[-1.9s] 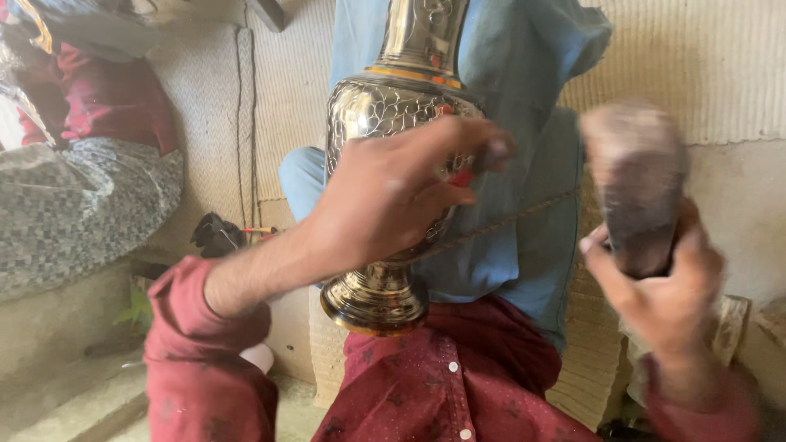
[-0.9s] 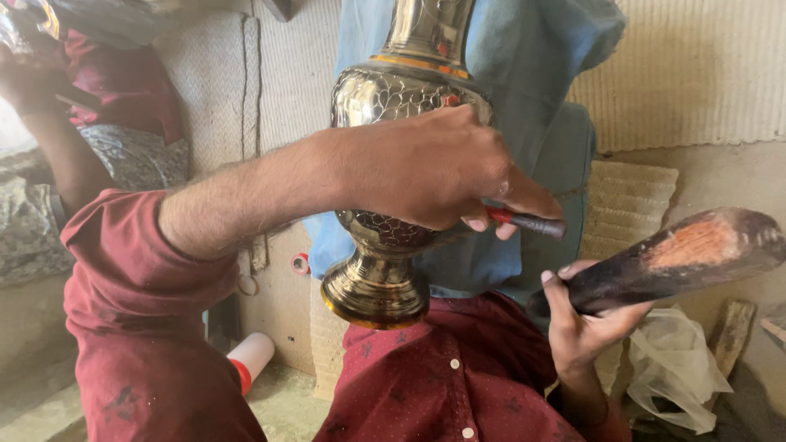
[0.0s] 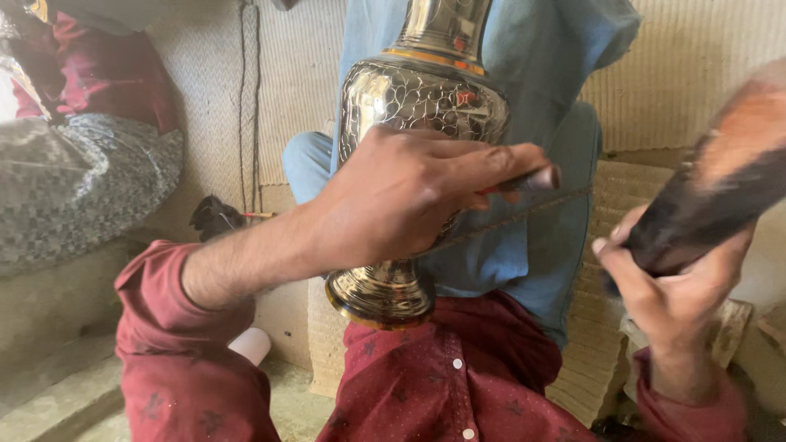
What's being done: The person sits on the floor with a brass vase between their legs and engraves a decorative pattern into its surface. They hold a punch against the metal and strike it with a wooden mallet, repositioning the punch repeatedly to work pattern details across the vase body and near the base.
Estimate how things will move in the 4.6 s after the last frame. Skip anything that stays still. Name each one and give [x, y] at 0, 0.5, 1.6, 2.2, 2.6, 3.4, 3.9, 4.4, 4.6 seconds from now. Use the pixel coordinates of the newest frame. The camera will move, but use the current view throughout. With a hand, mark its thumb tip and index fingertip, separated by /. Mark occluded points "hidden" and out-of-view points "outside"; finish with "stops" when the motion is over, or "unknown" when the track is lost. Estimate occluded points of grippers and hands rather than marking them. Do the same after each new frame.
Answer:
dark wooden mallet: [712, 190] [599, 150] [607, 252] [697, 257] [725, 156] [594, 160] [676, 284] [657, 252] [656, 266]
metal punch with red band: [504, 185] [453, 175] [513, 224] [514, 204] [467, 175] [458, 181] [513, 220] [509, 203] [509, 222]
left hand: [475, 206]/[537, 151] [458, 185]/[477, 122] [496, 243]/[571, 217] [483, 218]/[570, 184] [459, 179]/[500, 132] [464, 195]/[466, 153] [502, 236]/[580, 212] [490, 230]/[558, 186] [485, 244]/[561, 209]
right hand: [609, 236]/[701, 173] [656, 215]/[685, 133] [565, 271]/[621, 257] [601, 253]/[725, 234] [652, 226]/[672, 164] [664, 226]/[691, 156] [572, 280]/[701, 265] [566, 279]/[644, 251] [582, 275]/[655, 262]

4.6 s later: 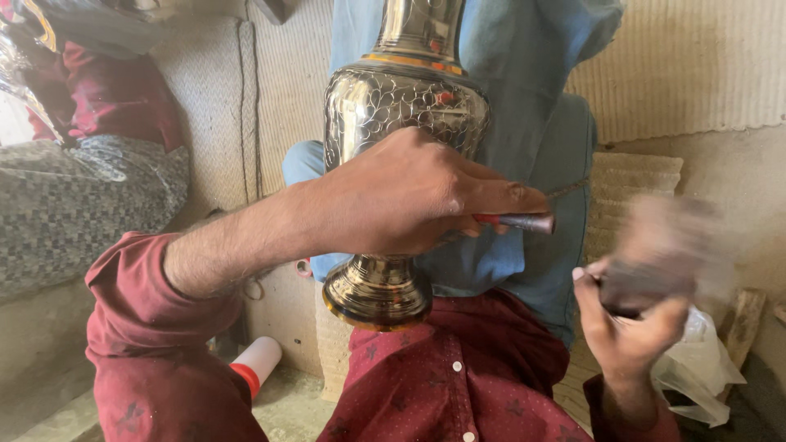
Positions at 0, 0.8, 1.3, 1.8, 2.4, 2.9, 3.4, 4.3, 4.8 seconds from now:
dark wooden mallet: [657, 258] [638, 252] [643, 239] [683, 315] [610, 180] [601, 128] [557, 182] [558, 115] [706, 158]
metal punch with red band: [497, 220] [493, 161] [492, 172] [503, 213] [485, 169] [406, 165] [404, 168] [401, 173] [477, 171]
left hand: [475, 243]/[548, 204] [486, 193]/[538, 142] [475, 201]/[540, 142] [480, 235]/[570, 206] [457, 176]/[514, 121] [424, 172]/[404, 127] [415, 209]/[343, 177] [419, 174]/[388, 158] [451, 198]/[507, 135]
right hand: [583, 270]/[655, 253] [567, 272]/[651, 249] [551, 266]/[595, 252] [614, 283]/[733, 284] [639, 236]/[702, 175] [703, 187]/[674, 130] [678, 225]/[622, 204] [711, 162]/[619, 103] [663, 232]/[711, 187]

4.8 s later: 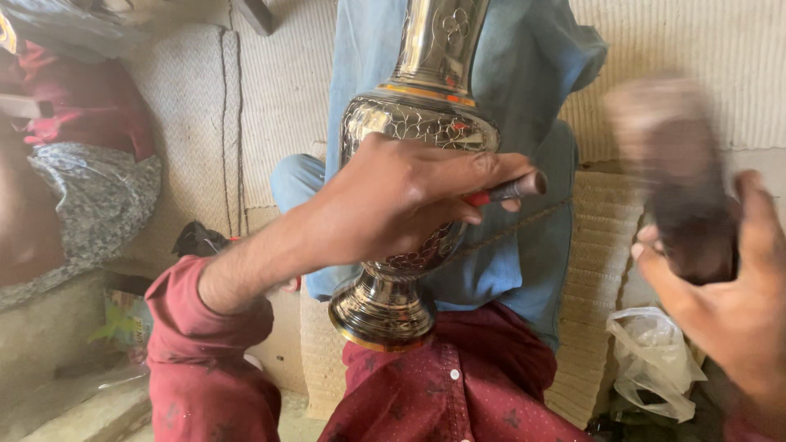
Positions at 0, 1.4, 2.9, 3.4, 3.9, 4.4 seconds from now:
dark wooden mallet: [682, 184] [694, 304] [644, 256] [752, 147] [560, 160] [555, 156]
metal punch with red band: [488, 196] [503, 224] [441, 157] [439, 178] [405, 197] hidden
left hand: [461, 220]/[519, 165] [479, 245]/[546, 208] [453, 176]/[449, 115] [441, 184]/[450, 130] [420, 202]/[389, 170] [413, 208]/[364, 170]
right hand: [645, 249]/[687, 211] [612, 292]/[744, 292] [580, 265]/[656, 253] [667, 210]/[686, 215] [675, 211]/[619, 148] [688, 184]/[602, 124]

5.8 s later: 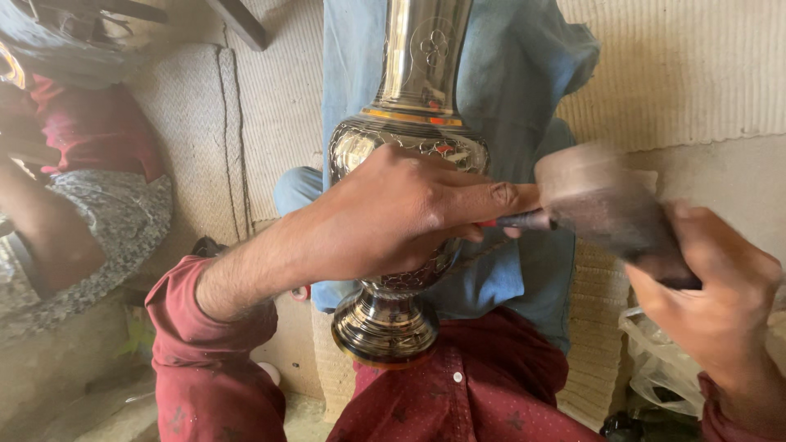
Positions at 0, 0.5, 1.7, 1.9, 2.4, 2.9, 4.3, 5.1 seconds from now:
dark wooden mallet: [614, 215] [658, 158] [660, 120] [602, 109] [565, 160] [584, 143] [646, 169] [681, 212]
metal punch with red band: [500, 222] [480, 196] [457, 183] [433, 177] [411, 204] [411, 178] [485, 182] [507, 198]
left hand: [478, 233]/[543, 189] [446, 204]/[498, 165] [445, 197]/[472, 144] [439, 186]/[440, 127] [421, 196]/[390, 165] [429, 187]/[408, 158] [474, 193]/[519, 140] [472, 217]/[530, 168]
right hand: [642, 258]/[683, 222] [646, 226]/[685, 170] [646, 195]/[660, 180] [672, 187]/[693, 79] [677, 180]/[628, 130] [689, 196]/[630, 146] [634, 236]/[669, 169] [607, 233]/[639, 227]

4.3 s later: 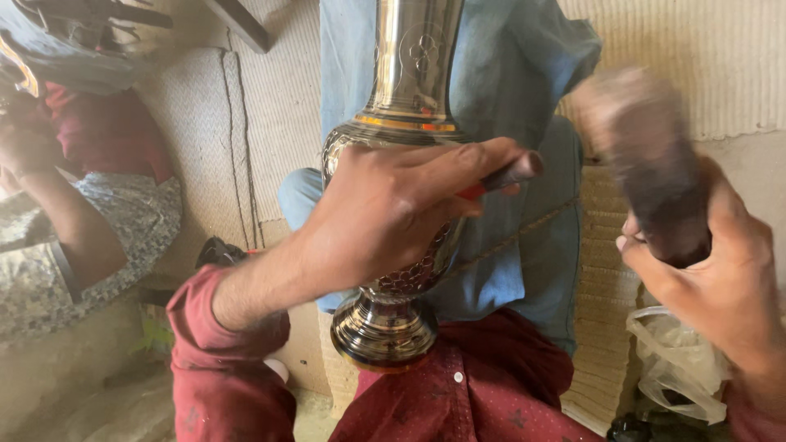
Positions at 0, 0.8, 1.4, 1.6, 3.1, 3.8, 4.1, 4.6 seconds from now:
dark wooden mallet: [651, 169] [687, 214] [623, 195] [707, 229] [732, 109] [709, 233] [677, 277] [672, 291]
metal punch with red band: [479, 188] [501, 204] [514, 198] [516, 203] [470, 176] [376, 374] hidden hidden
left hand: [469, 198]/[512, 146] [466, 223]/[523, 174] [477, 202]/[558, 165] [490, 220]/[561, 178] [464, 184]/[486, 139] [316, 421]/[324, 422] unknown
right hand: [639, 238]/[674, 170] [611, 235]/[643, 230] [604, 244]/[658, 179] [607, 249]/[707, 199] [706, 214]/[735, 122] [598, 242]/[653, 215] [563, 234]/[667, 214] [558, 235]/[667, 214]

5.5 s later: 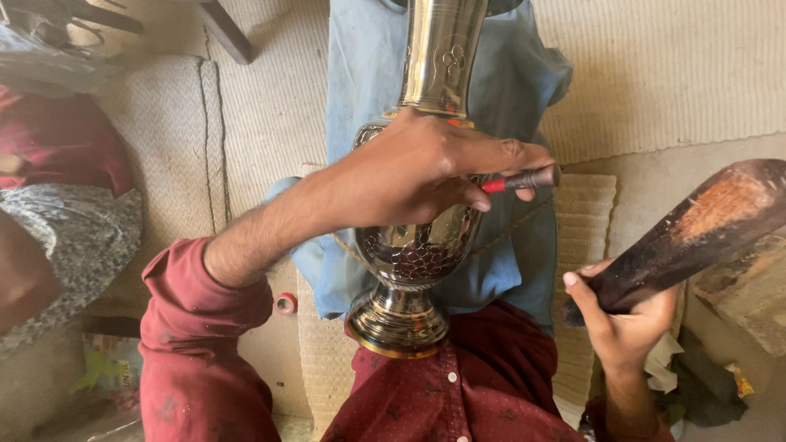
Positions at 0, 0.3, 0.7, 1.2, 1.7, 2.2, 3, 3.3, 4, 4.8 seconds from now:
dark wooden mallet: [688, 239] [691, 304] [648, 228] [710, 108] [544, 135] [560, 122] [698, 136] [611, 209] [690, 167] [709, 97]
metal punch with red band: [504, 184] [506, 187] [499, 197] [453, 166] [428, 183] [425, 171] [478, 178] [501, 198] [492, 196] [433, 184]
left hand: [481, 205]/[548, 152] [482, 208]/[551, 160] [469, 207]/[555, 171] [453, 179]/[462, 120] [430, 186]/[424, 155] [439, 183]/[409, 138] [468, 194]/[497, 137] [479, 219]/[540, 166] [469, 214]/[527, 161] [431, 195]/[435, 147]
right hand: [577, 274]/[631, 258] [643, 295]/[768, 289] [615, 260]/[689, 237] [662, 193]/[696, 95] [680, 144]/[609, 90] [673, 141]/[601, 100] [644, 209]/[671, 166] [620, 259]/[665, 216] [616, 235]/[659, 201] [642, 160]/[631, 69]

